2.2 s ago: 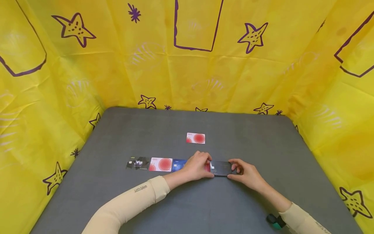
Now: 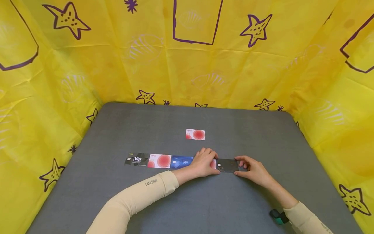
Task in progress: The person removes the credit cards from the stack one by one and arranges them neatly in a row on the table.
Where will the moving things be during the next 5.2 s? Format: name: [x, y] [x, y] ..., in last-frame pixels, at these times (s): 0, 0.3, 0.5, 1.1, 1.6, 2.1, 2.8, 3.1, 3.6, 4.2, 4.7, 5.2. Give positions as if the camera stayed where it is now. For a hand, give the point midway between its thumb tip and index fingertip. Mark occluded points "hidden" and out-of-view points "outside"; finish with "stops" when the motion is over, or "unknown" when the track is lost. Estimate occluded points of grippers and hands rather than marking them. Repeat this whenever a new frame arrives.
left hand: [217, 167] [217, 167] [217, 167] [216, 166] [210, 163] [202, 159] [189, 152] [186, 149] [184, 143] [185, 138] [185, 135] [186, 134]
right hand: [234, 168] [234, 165] [234, 164] [230, 162] [224, 162] [217, 160] [207, 155] [204, 150] [205, 144] [203, 139] [202, 137] [201, 136]

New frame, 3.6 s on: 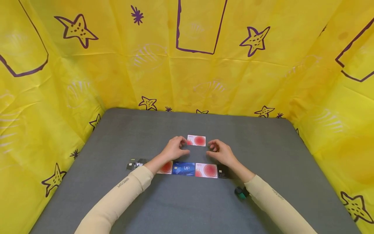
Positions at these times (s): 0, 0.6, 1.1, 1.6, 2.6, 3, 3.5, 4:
left hand: [186, 148] [186, 143] [187, 140] stops
right hand: [206, 150] [204, 144] [204, 142] stops

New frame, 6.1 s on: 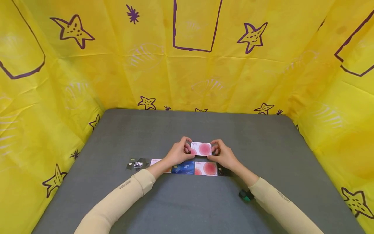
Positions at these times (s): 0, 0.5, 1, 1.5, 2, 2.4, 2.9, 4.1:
white card with red circles: [201, 149] [204, 156] [210, 159] [217, 161] [229, 162] [240, 165] [248, 168] [252, 169]
left hand: [191, 150] [194, 157] [198, 162] [206, 163] [219, 163] [229, 167] [238, 170] [241, 170]
right hand: [207, 152] [211, 159] [217, 162] [225, 163] [236, 164] [247, 168] [256, 170] [259, 171]

